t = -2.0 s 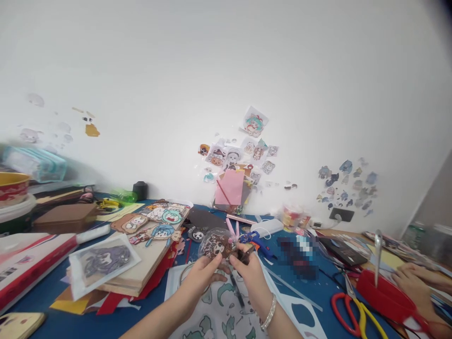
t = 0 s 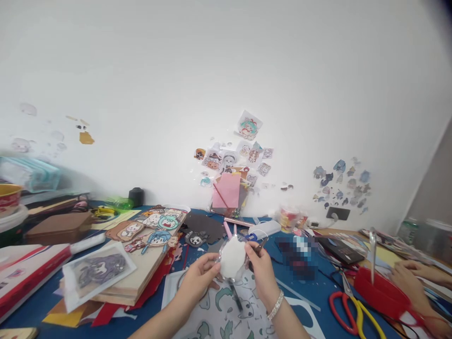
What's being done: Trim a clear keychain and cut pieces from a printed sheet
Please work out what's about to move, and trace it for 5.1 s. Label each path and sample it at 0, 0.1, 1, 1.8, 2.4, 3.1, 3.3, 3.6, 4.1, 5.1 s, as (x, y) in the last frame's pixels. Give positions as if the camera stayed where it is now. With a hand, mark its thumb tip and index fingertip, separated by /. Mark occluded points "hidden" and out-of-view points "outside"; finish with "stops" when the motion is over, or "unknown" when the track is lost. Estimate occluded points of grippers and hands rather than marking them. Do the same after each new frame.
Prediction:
clear keychain with brown-haired cartoon girl: (232, 258) (233, 261) (221, 256) (226, 265) (212, 253) (218, 251) (222, 246) (223, 244) (223, 243) (226, 250)
small black-handled scissors: (254, 252) (255, 251) (241, 256) (247, 251) (244, 261) hidden hidden hidden hidden hidden
left hand: (225, 263)/(223, 259) (225, 265)/(222, 267) (213, 261)/(216, 261) (227, 270)/(231, 261) (216, 253)/(215, 246) (205, 246)/(215, 251) (214, 254)/(212, 267) (212, 254)/(212, 265) (216, 257)/(211, 272) (228, 270)/(217, 277)
right hand: (246, 243)/(244, 247) (246, 244)/(245, 248) (233, 255)/(232, 246) (237, 252)/(233, 254) (243, 260)/(242, 261) (232, 252)/(232, 270) (236, 249)/(234, 266) (229, 254)/(228, 265) (233, 252)/(231, 268) (236, 252)/(239, 269)

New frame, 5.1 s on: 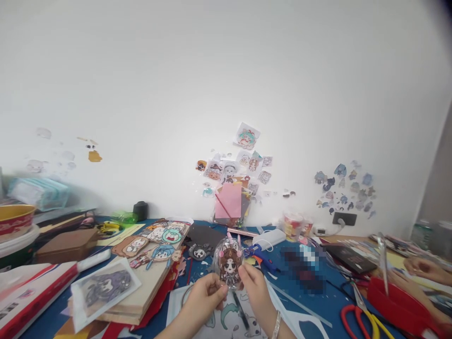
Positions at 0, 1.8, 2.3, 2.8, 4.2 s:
clear keychain with brown-haired cartoon girl: (230, 263) (171, 282) (145, 274) (145, 278) (145, 278)
small cartoon figure cutout: (181, 266) (181, 266) (181, 266) (181, 266) (184, 238)
right hand: (239, 264)/(244, 283) (182, 264)/(185, 272) (175, 283)/(172, 265) (195, 263)/(193, 270) (185, 235)/(186, 241)

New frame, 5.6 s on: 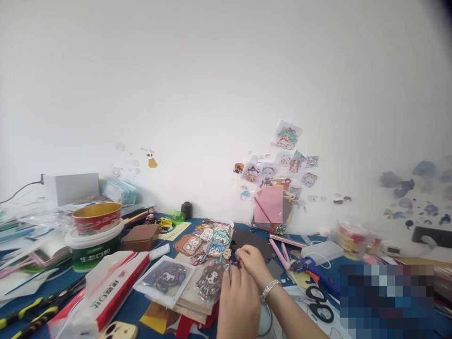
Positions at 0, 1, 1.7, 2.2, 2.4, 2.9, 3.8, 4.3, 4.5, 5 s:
black pen: hidden hidden hidden (296, 326) (296, 326) (296, 326) (287, 317) (298, 338) outside (306, 336)
thin roll of clear tape: (260, 320) (261, 311) (265, 302) (266, 298) (266, 294) (266, 290) (260, 297) (264, 290) stops
left hand: (245, 285)/(247, 276) (273, 329)/(266, 291) (275, 318)/(269, 281) (267, 326)/(264, 269) (264, 321)/(259, 267) (262, 304)/(267, 304) (263, 309)/(261, 291) (267, 301)/(267, 299) (268, 304)/(266, 282) (269, 305)/(275, 305)
right hand: (238, 250)/(241, 258) (283, 294)/(277, 291) (287, 297)/(280, 288) (286, 289)/(279, 282) (284, 284)/(278, 281) (286, 291)/(274, 281) (283, 290)/(275, 285) (280, 305)/(265, 279) (278, 306)/(264, 280) (277, 301)/(265, 282)

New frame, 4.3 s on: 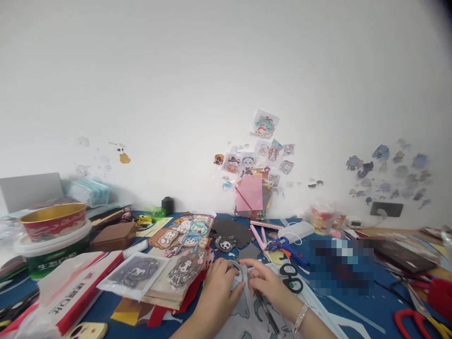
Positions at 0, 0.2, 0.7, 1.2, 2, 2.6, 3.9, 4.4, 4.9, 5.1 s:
black pen: (266, 309) (268, 310) (272, 306) (271, 309) (271, 311) (268, 317) (258, 301) (257, 304) (267, 306) (268, 307)
thin roll of clear tape: (233, 273) (234, 273) (235, 275) (228, 273) (227, 274) stops
left hand: (240, 282)/(240, 280) (241, 284)/(240, 266) (241, 286)/(247, 285) (241, 288)/(247, 288) (241, 288)/(245, 287) (242, 284)/(243, 285) (243, 287)/(244, 262) (241, 284)/(249, 271) (243, 285)/(249, 281) (243, 287)/(249, 285)
right hand: (252, 283)/(240, 263) (250, 284)/(239, 263) (248, 280)/(240, 265) (248, 284)/(239, 268) (245, 283)/(237, 270) (245, 279)/(238, 264) (245, 279)/(240, 267) (243, 278)/(239, 266) (246, 274)/(238, 265) (246, 277)/(237, 269)

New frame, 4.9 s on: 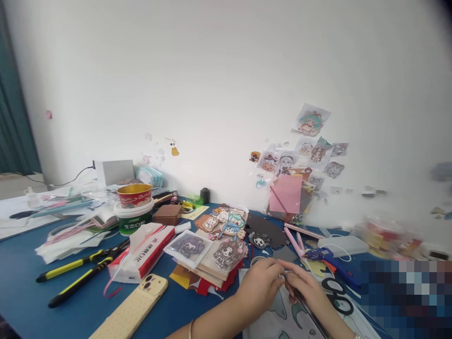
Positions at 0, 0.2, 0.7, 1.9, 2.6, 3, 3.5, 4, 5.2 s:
black pen: (309, 312) (310, 313) (307, 314) (307, 321) (300, 333) (305, 323) (310, 328) (327, 301) (328, 308)
left hand: (282, 282)/(289, 280) (281, 284)/(288, 284) (281, 282)/(285, 284) (275, 282)/(284, 273) (268, 288)/(272, 278) (274, 281)/(274, 276) (276, 280)/(276, 280) (290, 294)/(286, 278) (292, 294)/(293, 292)
right hand: (285, 272)/(274, 262) (285, 275)/(273, 265) (284, 279)/(273, 265) (288, 285)/(273, 266) (281, 294)/(265, 271) (285, 286)/(272, 266) (288, 289)/(272, 263) (297, 277)/(279, 263) (293, 278)/(277, 267)

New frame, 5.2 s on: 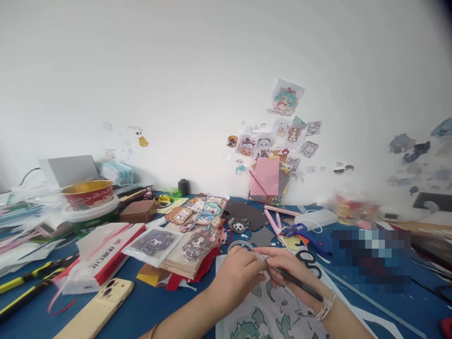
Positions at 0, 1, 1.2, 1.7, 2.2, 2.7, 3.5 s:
black pen: (297, 282) (295, 283) (292, 286) (284, 279) (280, 263) (287, 269) (280, 259)
left hand: (264, 275)/(265, 273) (260, 274)/(259, 252) (258, 271)/(259, 245) (256, 256)/(259, 253) (263, 274)/(270, 275) (269, 277)/(271, 278) (263, 272)/(265, 270)
right hand: (265, 260)/(251, 251) (265, 259)/(251, 248) (262, 261)/(248, 250) (263, 249)/(250, 246) (261, 256)/(260, 262) (265, 265)/(260, 268) (279, 247)/(270, 246)

